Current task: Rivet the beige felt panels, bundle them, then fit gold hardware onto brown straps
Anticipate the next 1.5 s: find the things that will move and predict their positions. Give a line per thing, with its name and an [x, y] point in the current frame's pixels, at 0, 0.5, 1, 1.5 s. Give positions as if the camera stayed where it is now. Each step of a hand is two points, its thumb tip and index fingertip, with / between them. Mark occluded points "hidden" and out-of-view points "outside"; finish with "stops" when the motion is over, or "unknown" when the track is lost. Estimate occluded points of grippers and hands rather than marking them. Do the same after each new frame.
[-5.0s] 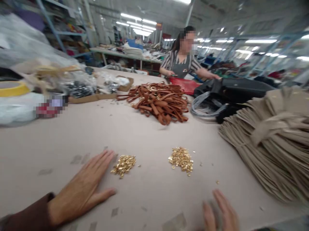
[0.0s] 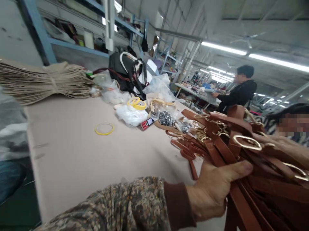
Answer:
bunch of brown straps with gold clasps: [256, 164] [132, 147] [125, 145] [129, 149]
left hand: [260, 166]/[244, 152] [141, 152]/[146, 151] [141, 149]/[142, 150] [144, 155]/[145, 155]

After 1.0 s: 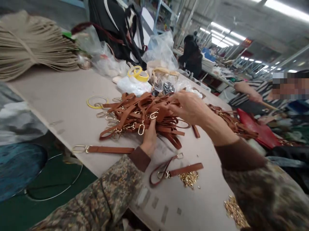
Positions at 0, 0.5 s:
left hand: [155, 118]/[155, 119] [160, 122]/[160, 122]
right hand: [168, 109]/[166, 107] [177, 178]/[173, 175]

